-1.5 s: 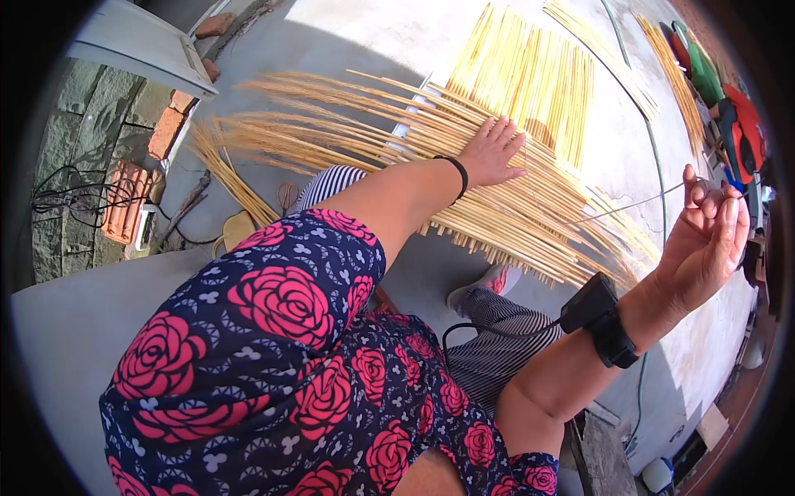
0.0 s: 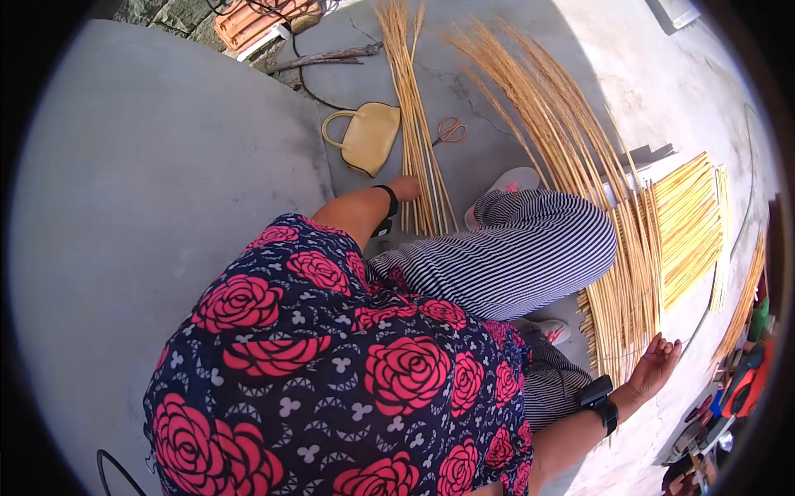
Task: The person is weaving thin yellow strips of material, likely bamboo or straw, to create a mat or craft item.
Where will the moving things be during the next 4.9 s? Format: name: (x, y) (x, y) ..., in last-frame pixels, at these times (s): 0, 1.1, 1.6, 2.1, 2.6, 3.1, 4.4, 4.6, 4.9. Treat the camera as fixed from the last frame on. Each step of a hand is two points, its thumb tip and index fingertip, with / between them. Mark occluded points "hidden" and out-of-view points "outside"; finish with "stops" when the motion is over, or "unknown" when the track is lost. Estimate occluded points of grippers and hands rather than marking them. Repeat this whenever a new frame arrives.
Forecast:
pair of long reed stalks: hidden (382, 83) (399, 79) (322, 33) (337, 0) hidden (722, 128) (721, 141) (724, 182)
thin binding string: (621, 353) (645, 348) (643, 355) hidden hidden hidden (677, 343) stops
left hand: (419, 191)/(414, 191) (416, 157)/(416, 161) (443, 155)/(442, 152) (462, 145)/(461, 142) (473, 122)/(472, 119) (760, 289)/(761, 276) (736, 276)/(734, 269) (733, 291)/(732, 286) (728, 315)/(727, 309)
right hand: (676, 352)/(676, 340) (689, 370)/(686, 358) (691, 363)/(691, 350) (690, 378)/(690, 367) (695, 369)/(695, 361) (694, 353)/(690, 353) (695, 344)/(693, 345) (701, 355)/(700, 354) (705, 367)/(704, 362)

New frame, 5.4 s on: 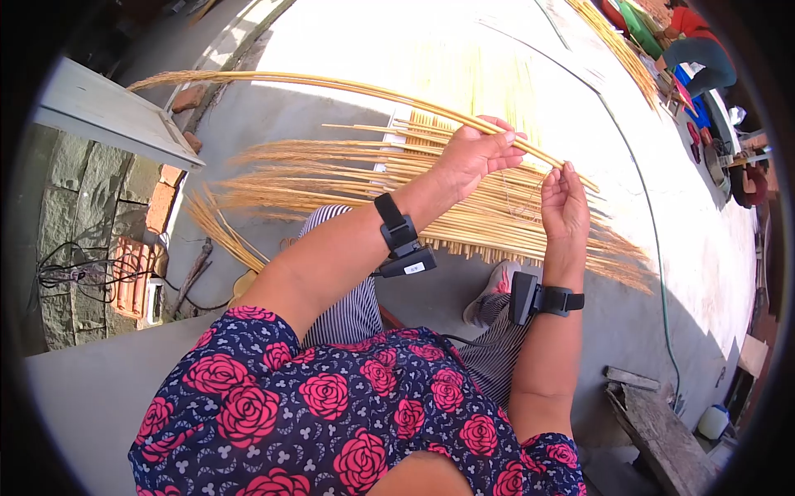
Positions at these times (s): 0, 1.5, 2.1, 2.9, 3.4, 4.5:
pair of long reed stalks: (379, 93) (403, 86) (390, 87) (437, 103) (449, 108) (445, 106)
left hand: (510, 132)/(511, 130) (479, 109)/(483, 121) (409, 72)/(421, 83) (450, 94)/(458, 98) (448, 91)/(453, 96) (433, 90)/(442, 89)
right hand: (569, 165)/(567, 166) (598, 182)/(593, 177) (603, 187)/(598, 186) (595, 182)/(596, 179) stops

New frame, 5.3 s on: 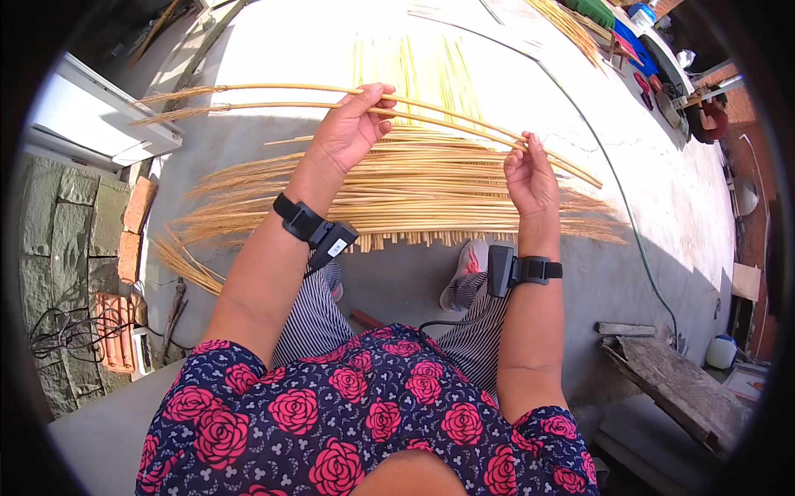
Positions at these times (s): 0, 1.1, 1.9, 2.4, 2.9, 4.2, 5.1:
pair of long reed stalks: (379, 104) (344, 90) (364, 97) (374, 98) (368, 100) (312, 100) (310, 107)
left hand: (375, 88)/(387, 89) (375, 92)/(385, 89) (363, 87)/(371, 89) (337, 85)/(342, 88) (327, 82)/(329, 86) (291, 89)/(283, 84) (245, 100)/(252, 98)
right hand: (535, 137)/(527, 135) (551, 167)/(553, 155) (539, 138)/(534, 136) (545, 140)/(540, 137) (547, 142)/(543, 142) (554, 150)/(546, 154) (566, 158)/(556, 168)

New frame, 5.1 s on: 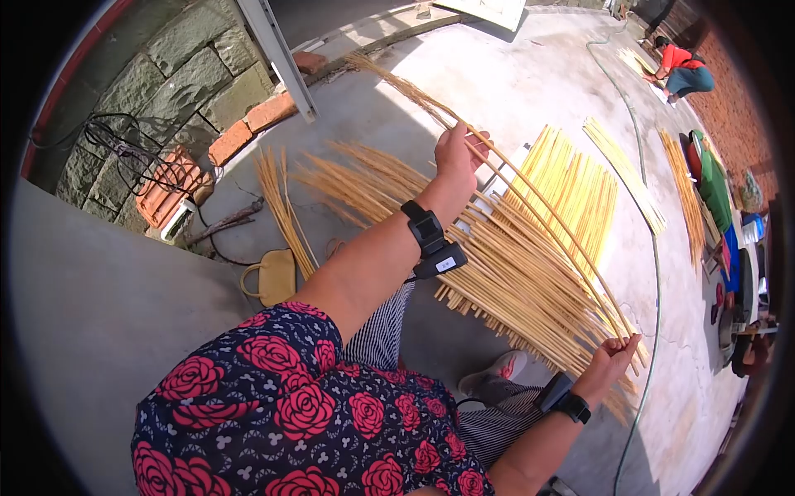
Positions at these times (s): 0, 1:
left hand: (466, 126)/(470, 128) (480, 139)/(484, 145)

